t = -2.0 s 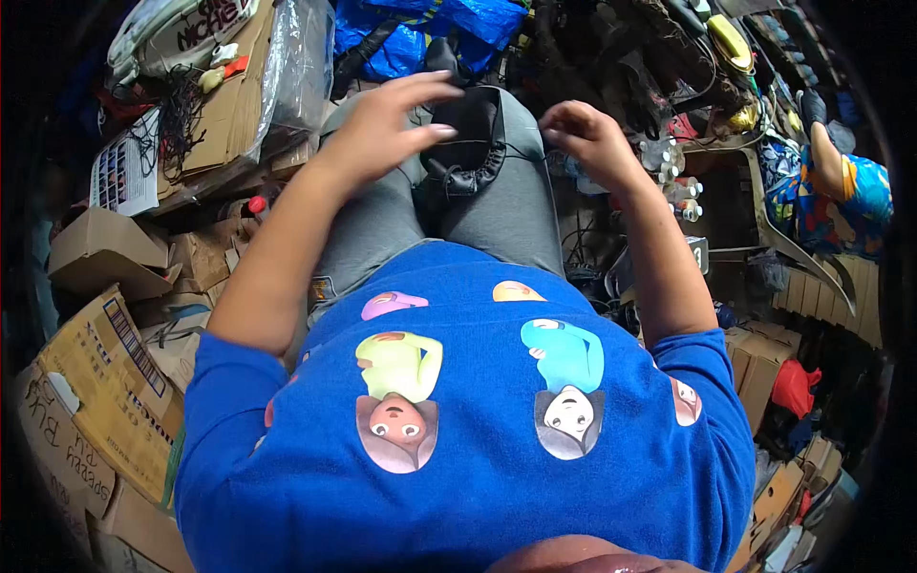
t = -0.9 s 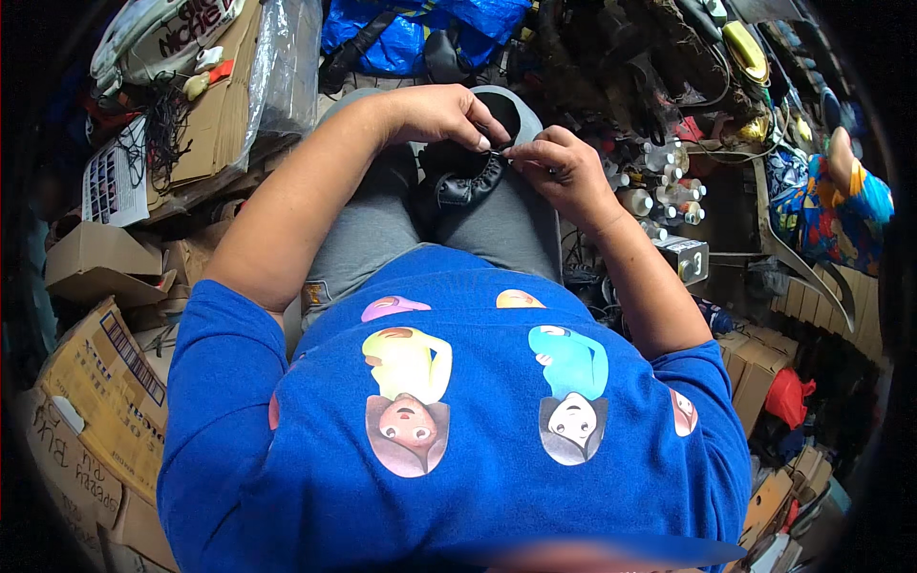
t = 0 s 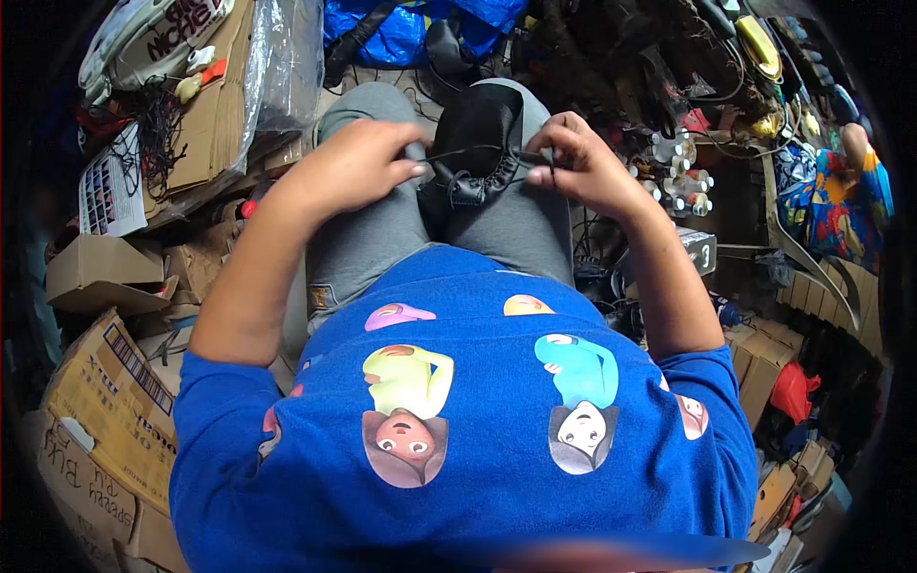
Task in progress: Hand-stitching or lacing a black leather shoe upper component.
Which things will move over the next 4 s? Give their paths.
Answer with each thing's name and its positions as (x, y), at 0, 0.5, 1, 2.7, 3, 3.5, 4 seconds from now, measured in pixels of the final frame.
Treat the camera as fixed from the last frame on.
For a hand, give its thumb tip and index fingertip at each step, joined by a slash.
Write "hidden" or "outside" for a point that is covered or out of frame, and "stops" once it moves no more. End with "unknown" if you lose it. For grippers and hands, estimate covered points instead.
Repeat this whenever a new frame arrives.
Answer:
black leather shoe upper: (476, 143) (476, 143) (476, 143) (489, 158) stops
long black stitching thread: (480, 149) (485, 140) (534, 162) hidden (531, 178) (545, 180) (531, 177)
metal stitching needle: hidden hidden hidden (525, 152) (571, 161) (528, 157) (523, 161)
left hand: (419, 171)/(420, 146) (353, 54)/(344, 99) (435, 168)/(429, 129) (522, 144)/(526, 115) (521, 144)/(522, 120) (509, 145)/(519, 135) (503, 147)/(525, 139)
right hand: (534, 173)/(536, 157) (608, 97)/(608, 144) (584, 139)/(579, 93) (517, 174)/(528, 176) (578, 183)/(595, 202) (557, 172)/(543, 158) (551, 182)/(539, 165)

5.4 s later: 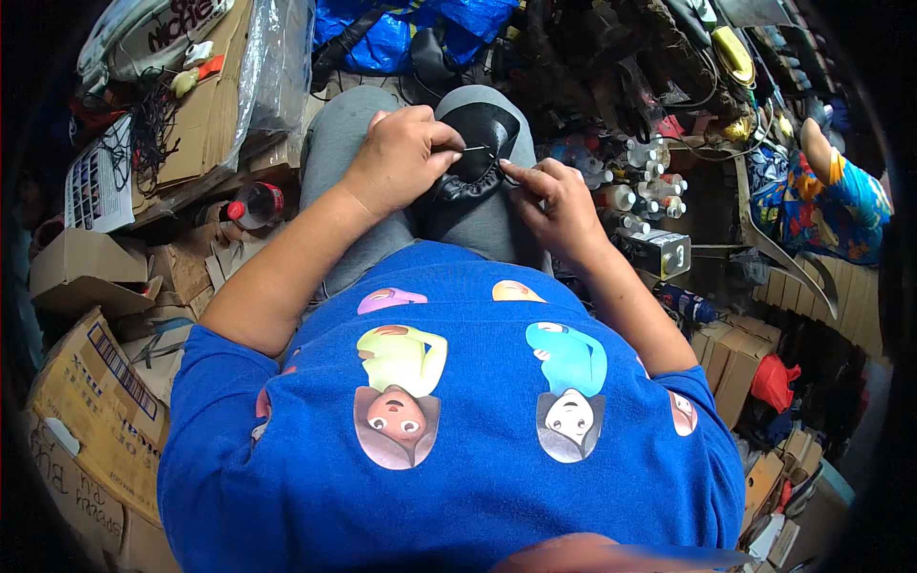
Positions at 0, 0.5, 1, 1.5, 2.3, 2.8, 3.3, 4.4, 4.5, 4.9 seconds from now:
long black stitching thread: (496, 155) (500, 159) (501, 162) (498, 161) (504, 165) (510, 176) (523, 191) (472, 156) (466, 153) (413, 136)
metal stitching needle: (473, 149) (484, 155) (486, 158) (485, 154) (477, 153) (489, 160) (536, 163) hidden hidden hidden
left hand: (447, 156)/(457, 145) (458, 158)/(473, 148) (459, 161)/(476, 152) (454, 158)/(477, 150) (459, 152)/(454, 146) (473, 155)/(476, 150) (475, 154)/(480, 148) (459, 165)/(459, 176) (349, 153)/(352, 140) (120, 137)/(120, 116)
right hand: (520, 199)/(505, 169) (541, 176)/(511, 160) (539, 177)/(510, 161) (525, 179)/(509, 158) (528, 169)/(531, 164) (536, 189)/(533, 180) (573, 140)/(574, 135) (515, 145)/(503, 145) (547, 185)/(540, 166) (683, 246)/(687, 232)

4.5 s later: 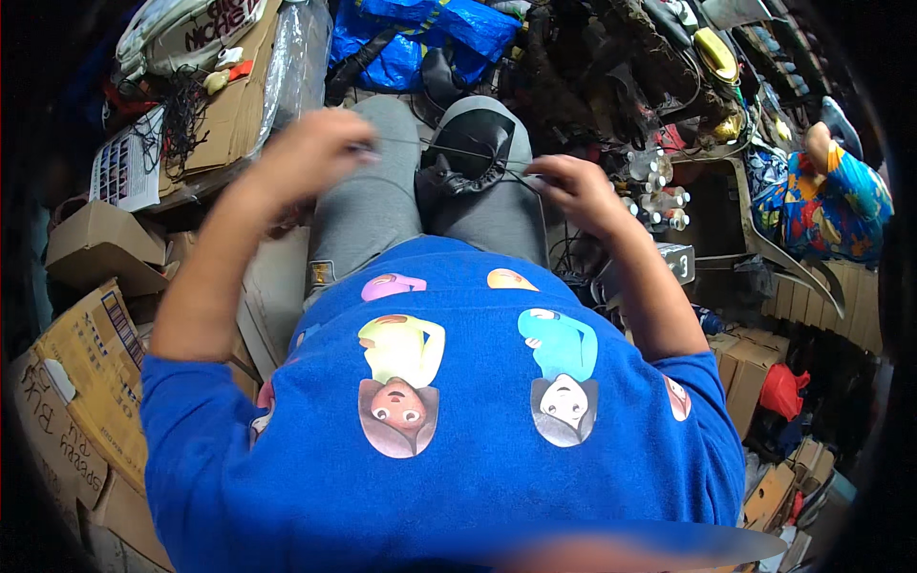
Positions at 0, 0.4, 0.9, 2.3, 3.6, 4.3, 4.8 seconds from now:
black leather shoe upper: (467, 155) (467, 155) (467, 155) (475, 165) (470, 155) (485, 166) (474, 164)
long black stitching thread: (466, 153) (419, 139) (481, 155) (503, 171) (488, 157) (506, 170) (520, 180)
metal stitching needle: hidden hidden hidden hidden hidden (514, 173) (546, 155)
left hand: (361, 149)/(364, 139) (152, 125)/(153, 106) (437, 148)/(428, 145) (485, 166)/(503, 159) (407, 71)/(407, 98) (511, 153)/(509, 121) (501, 145)/(501, 124)
right hand: (543, 186)/(536, 169) (684, 253)/(688, 240) (528, 167)/(535, 179) (528, 179)/(517, 176) (588, 148)/(581, 179) (522, 182)/(535, 188) (564, 180)/(562, 183)

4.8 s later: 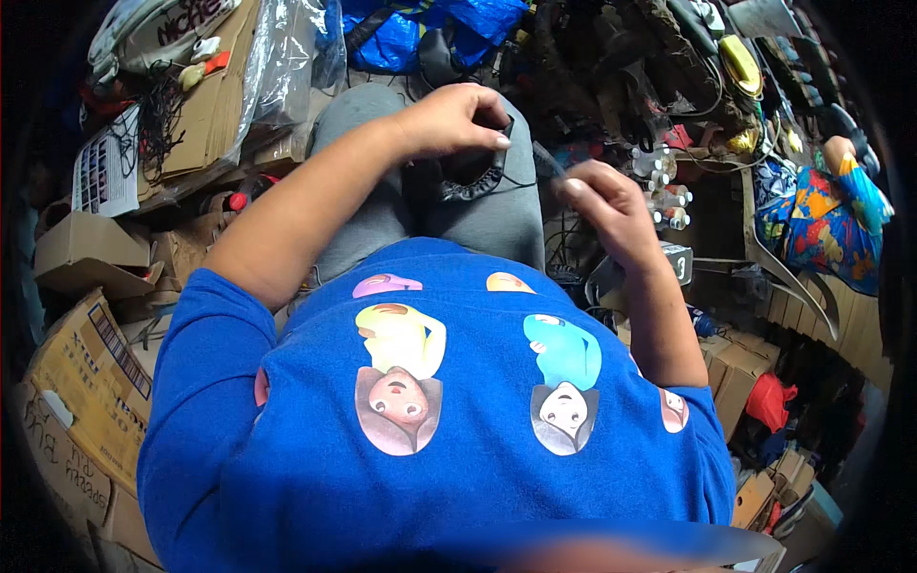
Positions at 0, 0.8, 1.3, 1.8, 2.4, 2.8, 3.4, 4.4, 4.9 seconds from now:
long black stitching thread: (519, 185) (519, 178) (508, 172) (463, 125) (344, 128) (398, 129) (488, 158) (495, 161) (498, 164)
metal stitching needle: (549, 160) (511, 162) (504, 164) hidden hidden hidden (503, 162) stops
left hand: (500, 144)/(502, 120) (494, 151)/(511, 141) (488, 154)/(507, 142) (423, 52)/(433, 50) (470, 148)/(483, 135) (297, 124)/(310, 113) (445, 157)/(456, 147) (459, 159)/(481, 151) (470, 164)/(479, 151)
right hand: (567, 190)/(564, 192) (541, 179)/(521, 163) (518, 178)/(507, 162) (496, 142)/(503, 139) (497, 139)/(506, 149) (497, 148)/(508, 146) (527, 188)/(511, 167) (525, 178)/(509, 160) (516, 177)/(506, 157)

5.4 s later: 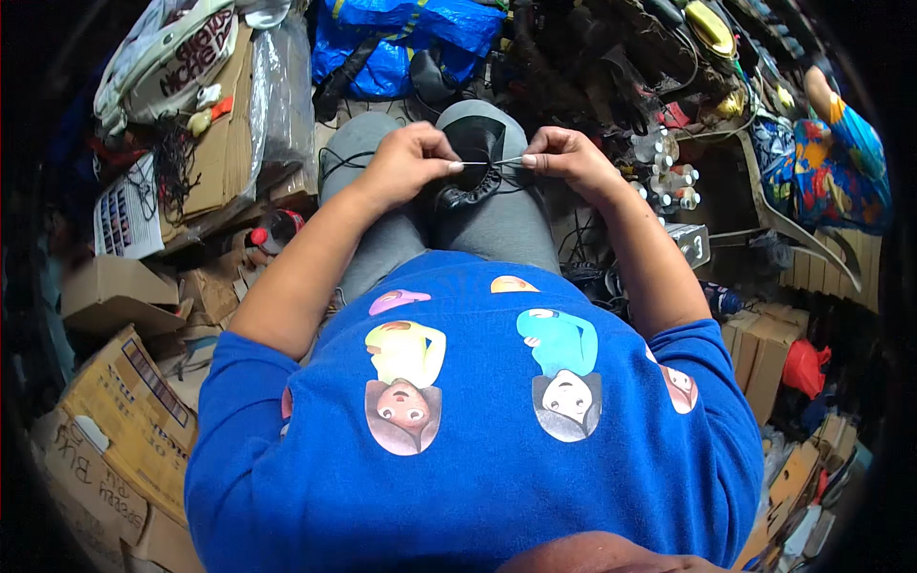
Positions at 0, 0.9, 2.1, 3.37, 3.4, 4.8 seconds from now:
long black stitching thread: (502, 175) (351, 156) (466, 161) (367, 132) (366, 132) (352, 172)
left hand: (466, 173)/(461, 169) (455, 169)/(461, 164) (371, 158)/(378, 125) (484, 166)/(496, 143) (479, 162)/(487, 134) (476, 211)/(476, 192)
right hand: (520, 164)/(524, 163) (518, 173)/(516, 168) (595, 185)/(576, 164) (508, 164)/(501, 163) (511, 165)/(504, 164) (497, 153)/(513, 139)

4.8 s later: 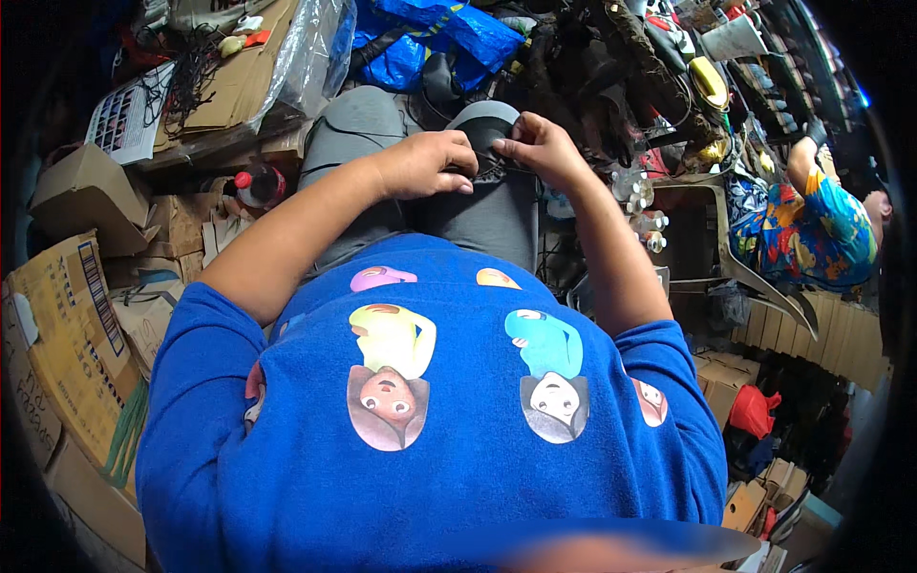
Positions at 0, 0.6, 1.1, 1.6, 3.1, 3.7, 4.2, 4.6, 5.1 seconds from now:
long black stitching thread: (358, 132) (524, 193) (527, 184) (515, 173) (493, 161) (493, 164) (494, 163) (491, 164) (516, 161)
left hand: (465, 195)/(468, 178) (505, 155)/(497, 137) (493, 149)/(503, 145) (492, 149)/(504, 146) (462, 156)/(475, 145) (460, 161)/(473, 153) (464, 163)/(476, 150) (480, 163)/(478, 156) (469, 154)/(469, 149)
right hand: (493, 149)/(509, 142) (517, 177)/(527, 188) (528, 173)/(519, 163) (522, 173)/(512, 159) (517, 183)/(503, 162) (526, 176)/(504, 160) (513, 177)/(502, 158) (500, 164)/(503, 160) (541, 177)/(536, 178)

